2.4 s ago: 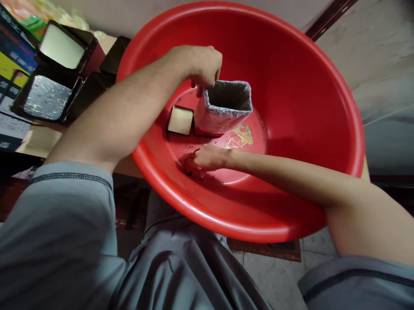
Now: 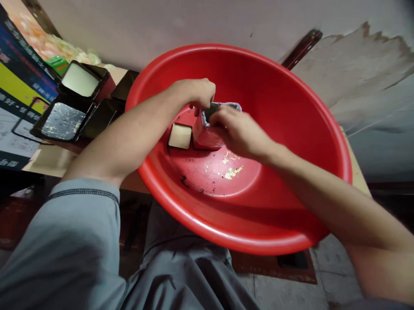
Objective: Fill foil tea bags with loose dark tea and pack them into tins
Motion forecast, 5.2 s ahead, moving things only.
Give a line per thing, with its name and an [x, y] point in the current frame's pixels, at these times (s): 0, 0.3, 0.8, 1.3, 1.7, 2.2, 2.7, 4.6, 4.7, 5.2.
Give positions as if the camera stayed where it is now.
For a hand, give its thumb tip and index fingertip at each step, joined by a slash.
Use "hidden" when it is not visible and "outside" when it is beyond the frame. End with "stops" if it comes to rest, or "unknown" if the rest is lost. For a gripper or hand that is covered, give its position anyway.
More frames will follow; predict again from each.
red tin lined with a foil bag: [211, 127] [220, 124] [215, 126] [220, 124] [219, 121] [229, 131] [287, 175] [293, 149] [289, 160] [280, 135]
square gold tin lid: [180, 136] [180, 136] [180, 136] [180, 136] [180, 136] [180, 136] [180, 136] hidden [361, 91] [322, 118]
left hand: [201, 110]/[206, 115] [201, 112]/[208, 112] [202, 113]/[209, 113] [205, 111]/[206, 114] [220, 99]/[216, 85] [229, 140]/[231, 103] [296, 181]/[286, 155] unknown
right hand: [211, 129]/[206, 130] [233, 106]/[230, 107] [227, 110]/[221, 114] [196, 176]/[192, 179] [199, 160]/[196, 166] [213, 175]/[208, 175] [278, 202]/[269, 197] [282, 155]/[308, 122] [287, 155]/[304, 126] [293, 158]/[293, 135]

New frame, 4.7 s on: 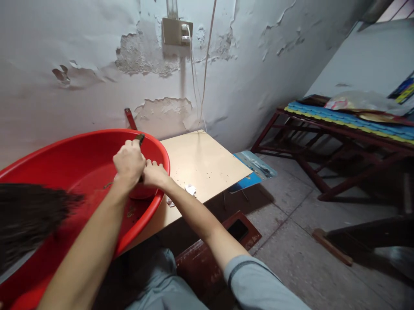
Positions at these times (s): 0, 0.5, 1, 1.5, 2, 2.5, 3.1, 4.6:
red tin lined with a foil bag: [141, 187] [121, 179] [121, 178] [123, 178] [122, 178] [133, 182] [116, 180] [116, 180]
square gold tin lid: [140, 140] [146, 154] [147, 157] [143, 159] [143, 162] [71, 173] [81, 186] hidden
left hand: [137, 152]/[136, 145] [145, 162]/[146, 156] [147, 165]/[149, 157] [148, 165]/[147, 159] [149, 166]/[150, 162] [60, 179]/[66, 176] [71, 194]/[75, 193] [75, 190]/[84, 186]
right hand: [136, 185]/[140, 162] [146, 183]/[142, 169] [144, 185]/[142, 171] [143, 186]/[142, 170] [144, 188]/[147, 173] [141, 193]/[140, 165] [80, 226]/[74, 200] [119, 169]/[129, 165]

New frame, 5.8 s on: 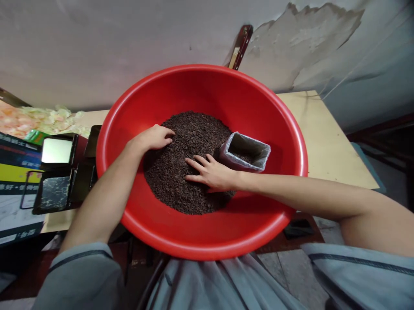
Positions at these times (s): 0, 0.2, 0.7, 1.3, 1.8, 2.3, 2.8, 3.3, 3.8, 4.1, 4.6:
right hand: [204, 190]/[183, 177] [199, 177]/[187, 177] [202, 173]/[187, 163] [249, 147]/[251, 131] [250, 147]/[243, 138] [245, 147]/[238, 141] [240, 144]/[243, 140] [202, 175]/[192, 149] [200, 202]/[185, 188] [196, 192]/[184, 183] [232, 148]/[230, 135]

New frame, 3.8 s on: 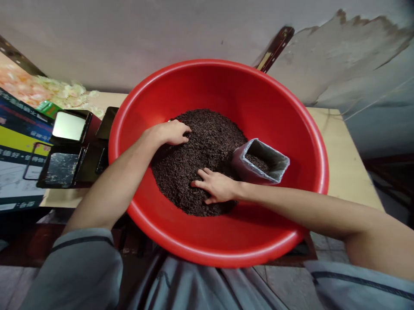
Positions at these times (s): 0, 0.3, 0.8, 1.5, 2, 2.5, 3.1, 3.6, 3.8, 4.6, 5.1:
red tin lined with a foil bag: [261, 164] [261, 164] [261, 164] [261, 164] [263, 163] [258, 162] [269, 165] [269, 164] [269, 162] [273, 168] [275, 171]
left hand: [186, 140]/[190, 135] [186, 139]/[189, 133] [185, 138]/[191, 132] [186, 135]/[192, 129] [209, 153]/[209, 134] [218, 142]/[226, 132] [272, 160]/[276, 156] [263, 182]/[253, 166] [260, 180]/[250, 165] [261, 153]/[254, 155] [260, 164]/[255, 160]
right hand: [204, 203]/[191, 185] [202, 192]/[191, 181] [254, 154]/[253, 139] [261, 145]/[254, 141] [263, 144]/[254, 142] [262, 148]/[265, 153] [279, 135]/[270, 144] [281, 139]/[269, 145] [280, 143]/[268, 148] [280, 146]/[268, 147] [279, 148]/[267, 150]

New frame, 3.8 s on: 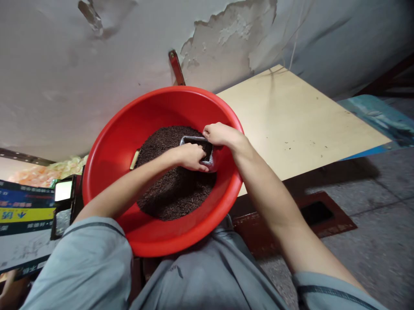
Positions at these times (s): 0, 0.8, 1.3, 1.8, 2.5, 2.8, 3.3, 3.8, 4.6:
left hand: [205, 169]/[199, 160] [199, 146]/[200, 150] [203, 155]/[202, 153] [203, 156]/[204, 159] unknown

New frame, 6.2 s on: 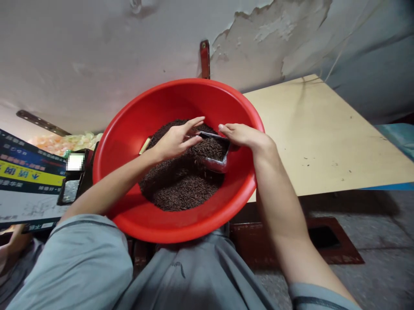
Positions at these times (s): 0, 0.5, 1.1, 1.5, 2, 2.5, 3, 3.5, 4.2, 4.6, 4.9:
red tin lined with a foil bag: [212, 152] [211, 152] [217, 156] [223, 154] [220, 154] [223, 155] [207, 147] [213, 148] [214, 153] [214, 153] [216, 156]
left hand: [199, 140]/[204, 120] [185, 174]/[186, 158] [210, 153]/[220, 141] [228, 158]/[223, 136] [221, 160]/[216, 135] [226, 167]/[218, 136] [241, 179]/[234, 144] [228, 180]/[228, 143] [191, 171]/[191, 157] [191, 152]/[195, 151] [205, 149]/[213, 148]
right hand: [217, 127]/[220, 139] [218, 129]/[222, 141] [218, 126]/[223, 138] [216, 127]/[220, 138] [216, 122]/[221, 135] [217, 122]/[220, 134] [217, 122]/[220, 136] [216, 123]/[219, 137] [216, 121]/[220, 134] [217, 124]/[220, 137] [217, 150]/[219, 144]

